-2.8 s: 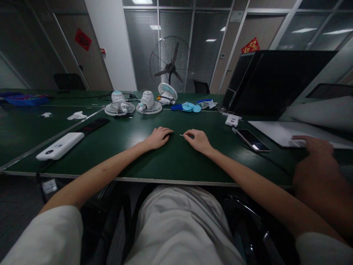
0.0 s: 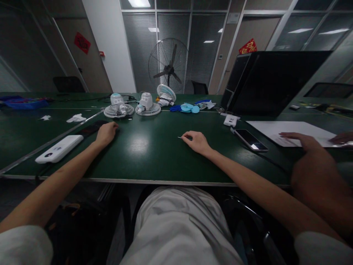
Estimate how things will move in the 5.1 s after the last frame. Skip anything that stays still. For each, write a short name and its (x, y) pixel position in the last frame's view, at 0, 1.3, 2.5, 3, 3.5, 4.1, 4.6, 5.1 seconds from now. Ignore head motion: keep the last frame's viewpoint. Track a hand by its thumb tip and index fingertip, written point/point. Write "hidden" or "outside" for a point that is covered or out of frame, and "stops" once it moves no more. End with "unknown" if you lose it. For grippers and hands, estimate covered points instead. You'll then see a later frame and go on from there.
small dark-handled screwdriver: (186, 138) (187, 137) (187, 137) (186, 138) (186, 138) (186, 138) (181, 132) (183, 130)
small black component: (117, 129) (113, 128) (118, 128) (119, 128) (123, 130) (122, 127) (133, 128) hidden
left hand: (117, 128)/(119, 128) (113, 127)/(113, 125) (118, 125)/(119, 123) (120, 129)/(122, 128) (125, 129)/(127, 130) (121, 126)/(121, 126) (132, 127)/(133, 127) (160, 126)/(162, 127)
right hand: (183, 138)/(183, 138) (183, 138)/(183, 139) (183, 138)/(182, 139) (183, 139)/(182, 139) (182, 138)/(182, 139) (183, 138)/(182, 139) (178, 132)/(177, 132) (180, 129)/(178, 129)

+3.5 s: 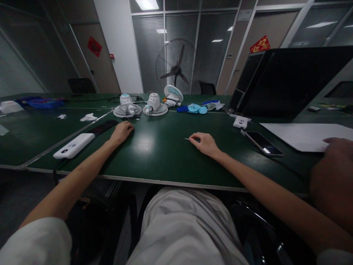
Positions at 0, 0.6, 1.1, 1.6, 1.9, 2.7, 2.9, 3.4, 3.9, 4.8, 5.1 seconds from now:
small dark-handled screwdriver: (194, 139) (194, 139) (189, 133) (191, 131) (194, 127) (196, 125) (197, 127) (198, 127) (200, 127) (203, 127) (203, 128)
small black component: (131, 130) (130, 127) (141, 128) hidden hidden (173, 127) (173, 129) (173, 129) (132, 121) (121, 121) (119, 122)
left hand: (133, 129)/(135, 129) (130, 126)/(130, 125) (140, 127)/(141, 127) (167, 127)/(169, 128) (178, 128)/(181, 126) (175, 127)/(176, 127) (175, 129)/(175, 129) (175, 130)/(177, 130) (133, 122)/(132, 122) (123, 122)/(122, 125) (121, 121)/(120, 123)
right hand: (190, 139)/(189, 140) (190, 139)/(189, 140) (186, 133)/(185, 133) (188, 130)/(186, 130) (193, 128)/(188, 125) (194, 125)/(190, 124) (195, 125)/(192, 124) (196, 126)/(193, 125) (198, 127)/(196, 126) (201, 125)/(199, 127) (201, 127)/(199, 128)

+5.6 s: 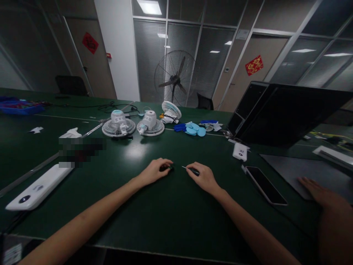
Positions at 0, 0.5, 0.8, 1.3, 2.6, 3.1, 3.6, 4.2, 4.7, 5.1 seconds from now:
small dark-handled screwdriver: (192, 170) (191, 175) (191, 176) (191, 173) (191, 174) (190, 176) (187, 176) (200, 161) (212, 153) (212, 154)
small black component: (167, 168) (173, 173) (173, 173) (173, 173) (172, 173) (172, 173) (172, 173) (171, 172) (169, 170) (165, 170)
left hand: (168, 171)/(173, 165) (177, 178)/(179, 175) (178, 177)/(179, 175) (178, 178)/(179, 174) (176, 177)/(179, 163) (175, 177)/(180, 165) (176, 179)/(181, 166) (172, 175)/(177, 165) (168, 173)/(175, 169) (165, 173)/(171, 170)
right hand: (188, 171)/(186, 169) (188, 177)/(185, 176) (187, 178)/(185, 178) (186, 174)/(185, 173) (187, 175)/(185, 175) (186, 177)/(184, 177) (182, 177)/(179, 175) (199, 162)/(197, 160) (211, 153)/(211, 151) (210, 152)/(209, 150)

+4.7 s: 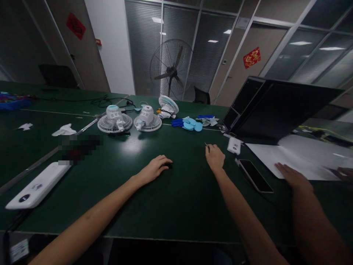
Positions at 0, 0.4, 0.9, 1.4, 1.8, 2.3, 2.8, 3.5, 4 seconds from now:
small dark-handled screwdriver: (208, 147) (208, 148) (203, 159) (203, 158) (203, 158) (204, 162) stops
small black component: (168, 165) (164, 165) (136, 151) (134, 152) (135, 152) (136, 154) (113, 152) (112, 152) (115, 149)
left hand: (167, 167)/(173, 163) (164, 168)/(169, 165) (138, 152)/(140, 150) (137, 157)/(139, 147) (136, 157)/(135, 154) (135, 156)/(137, 153) (113, 156)/(113, 151) (107, 151)/(106, 149) (115, 149)/(116, 148)
right hand: (207, 147)/(207, 146) (206, 147)/(206, 145) (201, 157)/(199, 156) (201, 157)/(199, 157) (201, 158)/(199, 157) (201, 162)/(198, 159) stops

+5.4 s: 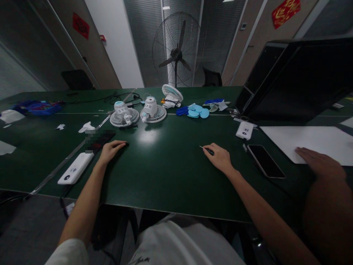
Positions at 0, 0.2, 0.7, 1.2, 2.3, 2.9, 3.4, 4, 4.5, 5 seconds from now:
small dark-handled screwdriver: (209, 150) (209, 150) (209, 151) (208, 151) (195, 162) (188, 162) (193, 160) stops
small black component: (125, 144) (125, 144) (126, 144) (127, 145) (176, 159) (175, 159) (176, 161) (121, 139) stops
left hand: (125, 145)/(126, 143) (125, 146)/(126, 143) (126, 145)/(126, 144) (129, 146)/(129, 145) (181, 163)/(182, 161) (182, 165)/(181, 162) (180, 167)/(182, 163) (125, 140)/(124, 139) (120, 144)/(119, 143) (115, 138)/(114, 138)
right hand: (205, 150)/(203, 149) (205, 150)/(204, 149) (205, 150)/(203, 149) (204, 151)/(203, 149) (192, 163)/(189, 161) (185, 164)/(182, 162) (189, 161)/(186, 160) stops

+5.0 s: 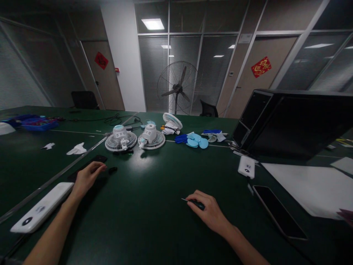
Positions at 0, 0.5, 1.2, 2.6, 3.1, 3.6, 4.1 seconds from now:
small dark-handled screwdriver: (196, 204) (195, 203) (195, 206) (192, 216) (192, 219) (189, 219) (192, 221)
small black component: (111, 170) (113, 169) (112, 172) (170, 210) stops
left hand: (106, 167)/(105, 166) (117, 169)/(117, 167) (113, 172)/(112, 169) (174, 217)/(176, 209) (174, 219)/(175, 211) stops
right hand: (189, 203)/(187, 202) (189, 204)/(186, 202) (189, 208)/(187, 205) (187, 222)/(184, 215) (186, 226)/(184, 219) (182, 224)/(180, 217) (185, 226)/(184, 220)

